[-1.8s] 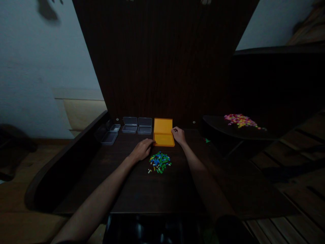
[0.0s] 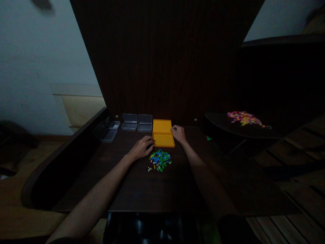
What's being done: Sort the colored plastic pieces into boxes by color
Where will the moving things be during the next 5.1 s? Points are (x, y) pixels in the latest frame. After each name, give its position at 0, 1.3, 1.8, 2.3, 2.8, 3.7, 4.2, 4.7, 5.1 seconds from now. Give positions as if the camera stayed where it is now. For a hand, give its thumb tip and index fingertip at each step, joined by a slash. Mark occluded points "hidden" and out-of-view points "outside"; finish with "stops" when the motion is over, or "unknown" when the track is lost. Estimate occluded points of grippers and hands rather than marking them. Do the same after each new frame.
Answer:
small green plastic piece: hidden hidden hidden hidden hidden hidden (172, 143) (171, 136) (170, 138)
left hand: (154, 146)/(156, 146) (153, 146)/(156, 144) (152, 149)/(157, 149) (153, 152)/(158, 153) (153, 153)/(159, 152) (154, 152)/(159, 152) (154, 151)/(159, 151) stops
right hand: (172, 129)/(171, 132) (175, 131)/(174, 132) (169, 153)/(164, 152) (168, 154)/(164, 153) (169, 154)/(165, 154) (169, 154)/(168, 154) (173, 144)/(172, 145) (172, 136)/(171, 136) (171, 138)/(169, 138)

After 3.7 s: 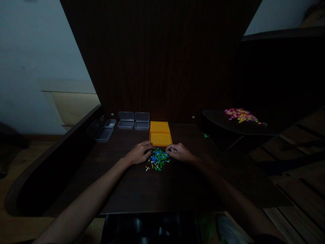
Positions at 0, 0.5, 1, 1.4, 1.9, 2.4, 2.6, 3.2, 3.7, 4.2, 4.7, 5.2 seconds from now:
small green plastic piece: hidden (170, 142) (169, 134) (168, 136) (168, 137) (167, 139) (167, 139) (167, 139) hidden hidden hidden hidden
right hand: (167, 153)/(166, 153) (171, 143)/(170, 143) (170, 134)/(169, 134) (169, 136)/(167, 136) (168, 137)/(168, 137) (169, 136)/(168, 136) (169, 136)/(168, 136) (169, 136)/(167, 136) (169, 137)/(167, 137) (161, 149)/(157, 150) (163, 149)/(160, 151) (168, 149)/(162, 151)

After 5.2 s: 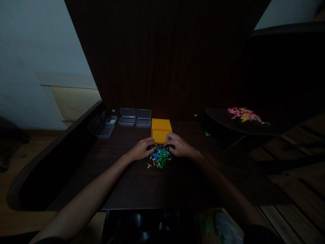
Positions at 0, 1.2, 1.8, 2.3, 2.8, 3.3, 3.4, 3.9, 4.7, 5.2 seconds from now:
small green plastic piece: hidden hidden hidden hidden (155, 145) (154, 141) (154, 141) (154, 141) stops
left hand: (157, 149)/(158, 149) (157, 150)/(158, 151) (157, 150)/(160, 150) (157, 149)/(158, 151) (157, 146)/(156, 146) (156, 142)/(155, 142) (156, 142)/(154, 142) (155, 141)/(154, 142) (154, 140)/(152, 138) (153, 139)/(152, 137)
right hand: (170, 147)/(163, 148) (170, 150)/(166, 149) (170, 150)/(165, 149) (169, 149)/(167, 150) (169, 149)/(168, 150) (169, 148)/(168, 150) (168, 148)/(168, 150) (169, 150)/(168, 150) (168, 149)/(168, 150) (170, 135)/(168, 135)

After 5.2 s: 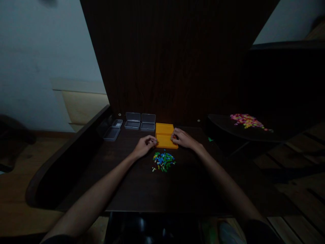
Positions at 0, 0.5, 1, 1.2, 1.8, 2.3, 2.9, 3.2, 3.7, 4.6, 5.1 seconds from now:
small green plastic piece: (157, 142) (157, 142) (157, 140) (157, 140) (163, 139) (166, 139) stops
left hand: (158, 143)/(157, 141) (157, 143)/(157, 141) (157, 142)/(156, 138) (157, 143)/(154, 139) (156, 147)/(156, 148) (156, 151)/(159, 151) (155, 148)/(159, 147) (156, 149)/(159, 147) (155, 152)/(158, 153) (164, 155)/(165, 156) (168, 161)/(169, 162)
right hand: (173, 139)/(172, 139) (171, 139)/(168, 139) (161, 141)/(158, 140) (158, 143)/(156, 143) (164, 139)/(163, 140) (169, 136)/(166, 137) (169, 138)/(164, 136) (170, 144)/(167, 144) (172, 159)/(170, 159) (173, 159)/(170, 158) (173, 152)/(171, 153)

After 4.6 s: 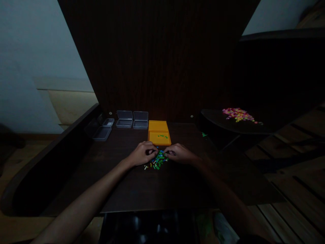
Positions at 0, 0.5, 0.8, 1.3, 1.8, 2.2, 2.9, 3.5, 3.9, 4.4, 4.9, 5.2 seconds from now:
small green plastic piece: hidden (165, 147) (167, 141) (164, 139) hidden hidden (165, 140) (165, 140) (165, 140) (165, 140) hidden hidden
small green plastic piece: hidden hidden hidden hidden (159, 145) (157, 143) (168, 138) hidden hidden hidden hidden hidden
left hand: (157, 152)/(158, 153) (161, 158)/(162, 159) (161, 158)/(162, 159) (161, 158)/(162, 159) (158, 147)/(159, 147) (156, 145)/(156, 142) (150, 142)/(153, 141) (156, 152)/(158, 152) (157, 156)/(159, 156) (156, 157)/(159, 156) (157, 150)/(159, 151) (154, 145)/(156, 145)
right hand: (167, 155)/(163, 155) (166, 149)/(164, 150) (168, 141)/(165, 142) (165, 140)/(165, 143) (162, 144)/(160, 144) (159, 145)/(157, 144) (168, 140)/(168, 141) (166, 147)/(162, 148) (165, 154)/(161, 154) (164, 155)/(162, 155) (164, 148)/(163, 149) (166, 140)/(167, 142)

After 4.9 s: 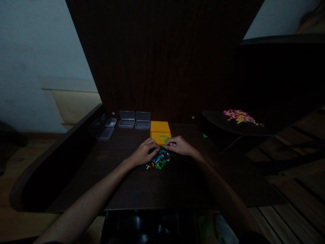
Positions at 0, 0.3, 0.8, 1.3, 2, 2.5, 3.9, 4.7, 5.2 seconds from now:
small green plastic piece: (159, 147) (157, 144) (155, 141) (155, 140) (155, 140) (155, 140) (154, 138) (162, 137) (161, 140)
left hand: (159, 150)/(161, 151) (156, 145)/(158, 145) (154, 141)/(156, 142) (153, 140)/(154, 139) (152, 139)/(154, 138) (152, 139)/(154, 139) (152, 139)/(153, 138) (151, 142)/(153, 143) (151, 146)/(153, 147)
right hand: (166, 148)/(165, 149) (168, 141)/(168, 142) (164, 138)/(164, 141) (165, 139)/(162, 139) (161, 140)/(161, 139) (163, 138)/(161, 137) (157, 142)/(155, 139) (164, 137)/(162, 137) (164, 140)/(162, 139)

